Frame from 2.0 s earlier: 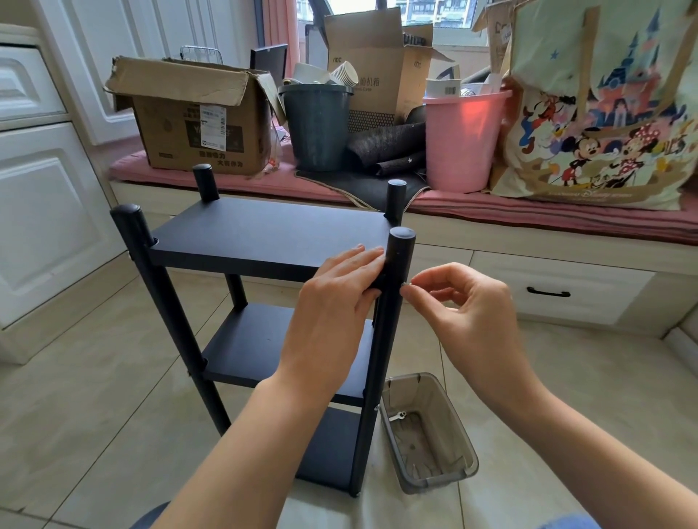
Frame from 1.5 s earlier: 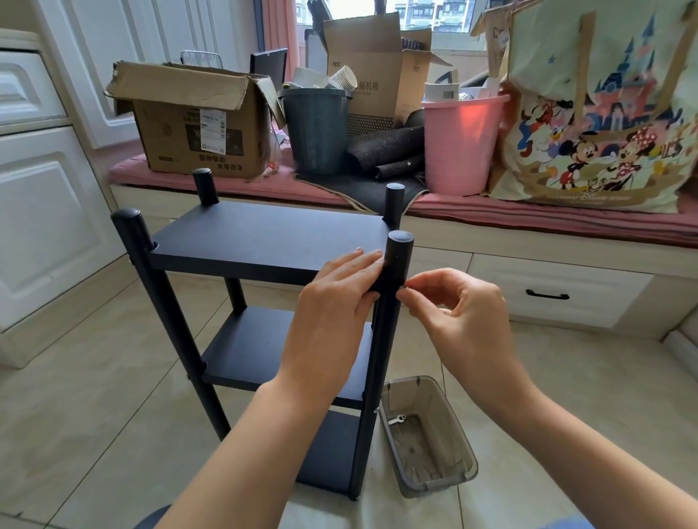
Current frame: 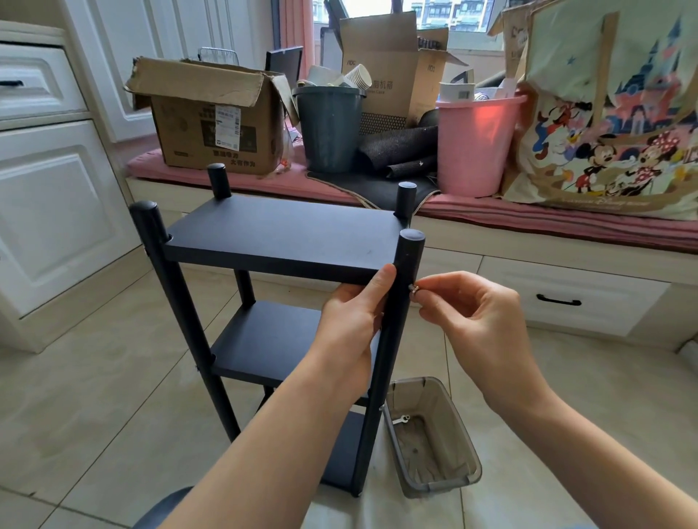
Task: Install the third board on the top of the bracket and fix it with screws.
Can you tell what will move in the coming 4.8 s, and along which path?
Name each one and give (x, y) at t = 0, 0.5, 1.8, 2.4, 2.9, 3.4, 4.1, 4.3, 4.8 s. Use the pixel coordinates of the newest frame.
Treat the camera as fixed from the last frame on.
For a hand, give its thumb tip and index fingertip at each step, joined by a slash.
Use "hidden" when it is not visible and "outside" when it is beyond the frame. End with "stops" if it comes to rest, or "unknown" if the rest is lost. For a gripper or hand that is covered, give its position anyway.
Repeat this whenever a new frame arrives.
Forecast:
black three-tier shelf rack: (281, 335) (283, 336) (281, 337) (281, 337) (280, 338) (280, 339) (302, 337) (319, 337) (341, 326)
left hand: (390, 268)/(396, 274) (389, 271)/(395, 273) (389, 275)/(397, 275) (390, 274)/(398, 273) (390, 275)/(396, 272) (408, 290)/(399, 278) (421, 283)/(392, 274) (434, 282)/(400, 270) (453, 280)/(421, 269)
right hand: (415, 295)/(413, 286) (414, 291)/(415, 292) (414, 290)/(412, 295) (406, 291)/(411, 293) (401, 289)/(413, 289) (407, 286)/(413, 289) (455, 338)/(443, 334) (450, 379)/(443, 377) (417, 452)/(421, 449)

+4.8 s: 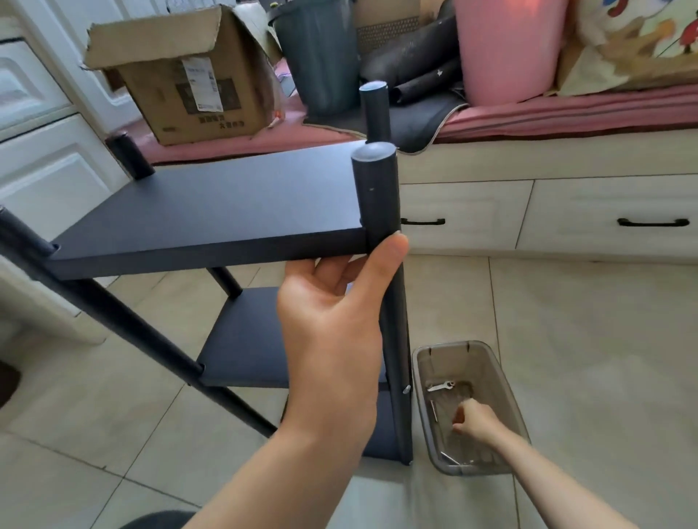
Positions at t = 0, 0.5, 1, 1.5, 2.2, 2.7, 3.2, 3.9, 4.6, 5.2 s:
black three-tier shelf rack: (260, 327) (271, 328) (276, 329) (275, 339) (224, 366) (138, 381) (97, 396) (201, 415) (206, 430) (207, 403)
small metal nut: hidden hidden hidden (470, 415) (407, 325) (202, 308) hidden hidden hidden (126, 409)
left hand: (399, 243)/(369, 226) (423, 249)/(398, 231) (430, 248)/(408, 235) (434, 255)/(393, 230) (318, 234)/(278, 225) outside outside (72, 416)/(102, 400) (71, 441)/(126, 450) (70, 439)/(27, 416)
right hand: (452, 427)/(458, 423) (471, 449)/(464, 439) (483, 440)/(473, 434) (465, 417)/(469, 418) (421, 316)/(395, 331) (207, 286)/(201, 306) (130, 306)/(135, 325) (175, 355)/(181, 369) (170, 371)/(173, 380) (121, 406)/(125, 412)

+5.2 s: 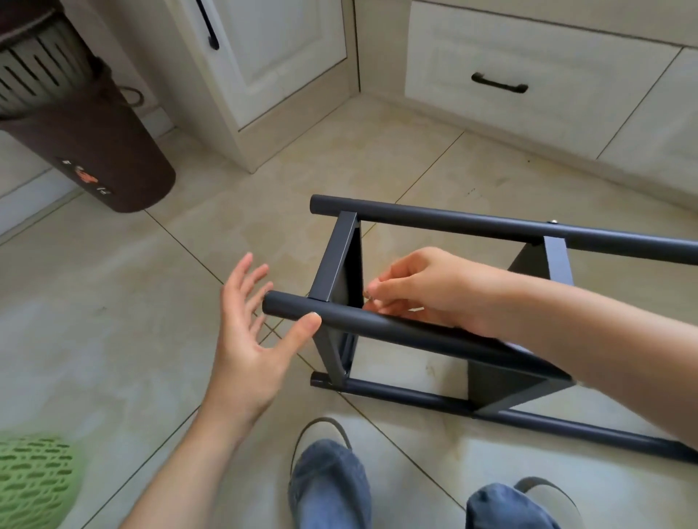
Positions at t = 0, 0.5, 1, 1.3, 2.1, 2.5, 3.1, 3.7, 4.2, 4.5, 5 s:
black three-tier shelf rack: (507, 354) (510, 355) (505, 363) (502, 369) (500, 372) (497, 372) stops
silver screw: hidden (315, 318) (304, 345) stops
left hand: (316, 318)/(254, 253) (326, 319)/(364, 262) (316, 341)/(340, 304) (318, 338)/(340, 278) stops
right hand: (364, 291)/(366, 302) (358, 304)/(357, 313) (337, 312)/(335, 317) (319, 319)/(322, 320) (317, 325)/(321, 331) (316, 324)/(327, 333) (319, 326)/(322, 326) (316, 325)/(328, 334) (318, 324)/(322, 333) (318, 324)/(322, 328) (318, 326)/(328, 331)

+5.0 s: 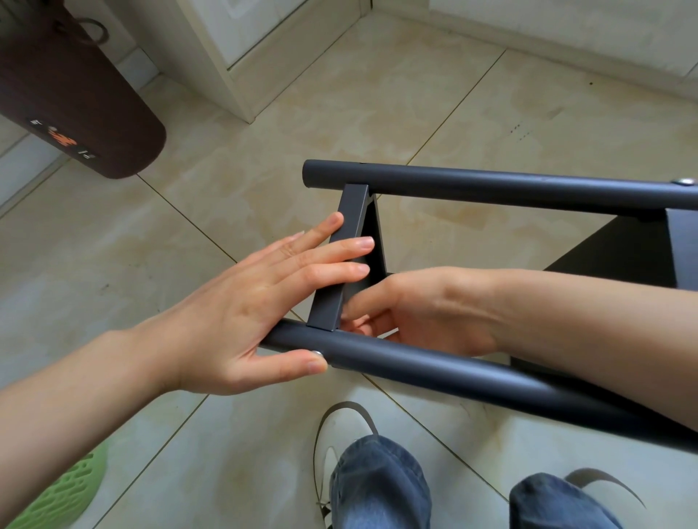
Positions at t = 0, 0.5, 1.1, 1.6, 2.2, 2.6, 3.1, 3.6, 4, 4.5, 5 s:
right hand: (335, 321)/(350, 333) (330, 320)/(336, 330) (341, 320)/(344, 328) (336, 320)/(346, 329) (336, 320)/(350, 323) (335, 318)/(347, 326) (336, 320)/(334, 327) (335, 322)/(347, 324) (335, 321)/(342, 328) (336, 318)/(336, 327) (333, 317)/(344, 326)

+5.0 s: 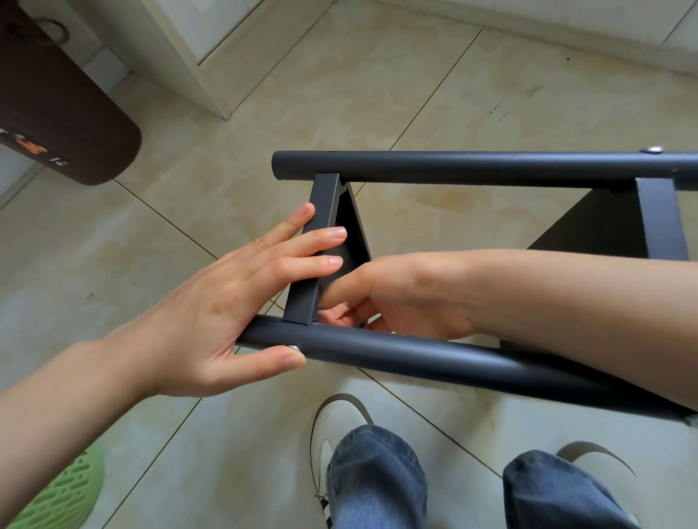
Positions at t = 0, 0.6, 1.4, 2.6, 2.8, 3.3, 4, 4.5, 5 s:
black three-tier shelf rack: (569, 362) (569, 360) (569, 362) (568, 361) (569, 362) (574, 348) (618, 309) (621, 300) outside
silver screw: (294, 348) (295, 347) (294, 348) (293, 348) (294, 348) (294, 344) (289, 337) (285, 332) (285, 332)
left hand: (317, 335)/(337, 257) (317, 335)/(337, 258) (316, 335)/(338, 260) (317, 334)/(337, 258) (317, 334)/(337, 258) (307, 344)/(336, 262) (380, 374)/(399, 324) (354, 362)/(406, 335) outside
right hand: (313, 310)/(322, 318) (315, 310)/(322, 317) (311, 312)/(322, 325) (318, 313)/(319, 320) (316, 311)/(330, 322) (353, 298)/(352, 325) (513, 162)/(510, 149) (514, 150)/(507, 157) unknown

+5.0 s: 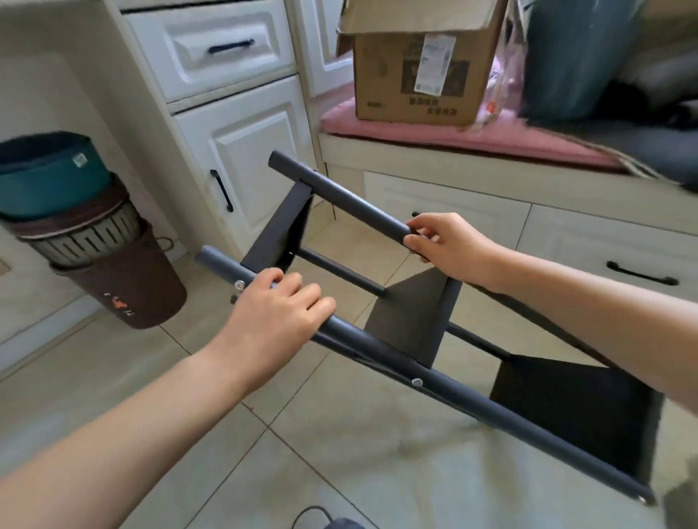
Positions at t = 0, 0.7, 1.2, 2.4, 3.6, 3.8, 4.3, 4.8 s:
black three-tier shelf rack: (412, 316) (510, 343) (578, 347) (615, 388) (621, 398) (628, 405) (622, 406) (630, 405)
left hand: (289, 319)/(311, 315) (381, 306)/(417, 307) (445, 372)/(462, 401) (494, 379)/(493, 386) outside outside outside outside
right hand: (403, 235)/(398, 232) (583, 263)/(567, 258) (637, 302)/(650, 303) (672, 475)/(679, 464) (668, 482)/(678, 467) (697, 473)/outside outside (681, 450)/outside

